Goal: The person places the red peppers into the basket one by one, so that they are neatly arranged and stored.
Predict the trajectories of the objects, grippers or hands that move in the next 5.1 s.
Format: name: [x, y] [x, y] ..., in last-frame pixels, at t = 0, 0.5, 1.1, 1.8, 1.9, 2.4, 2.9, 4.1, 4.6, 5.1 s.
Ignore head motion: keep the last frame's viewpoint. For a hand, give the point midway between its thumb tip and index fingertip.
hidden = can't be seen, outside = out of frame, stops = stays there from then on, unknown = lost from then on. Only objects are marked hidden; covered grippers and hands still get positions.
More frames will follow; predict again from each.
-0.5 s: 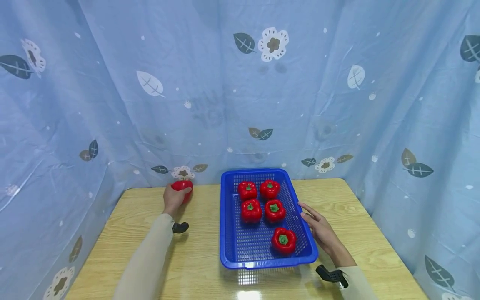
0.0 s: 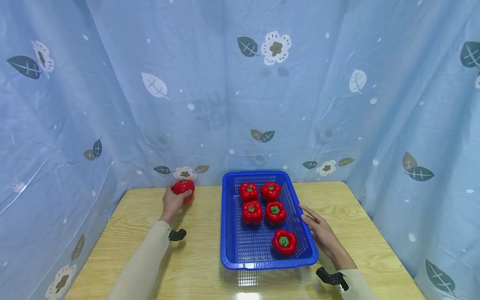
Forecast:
red bell pepper: [184, 191] [183, 194] [186, 197] [199, 197] [201, 198] [217, 203] [236, 211] [257, 229] [260, 233] [260, 237]
left hand: [181, 188] [181, 191] [185, 195] [197, 196] [200, 196] [215, 203] [236, 212] [257, 230] [260, 235] [259, 240]

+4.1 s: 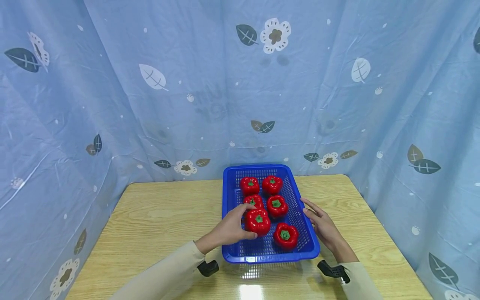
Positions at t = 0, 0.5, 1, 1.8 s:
red bell pepper: [257, 222] [261, 226] [261, 230] [253, 233]
left hand: [258, 223] [261, 228] [259, 233] [252, 231]

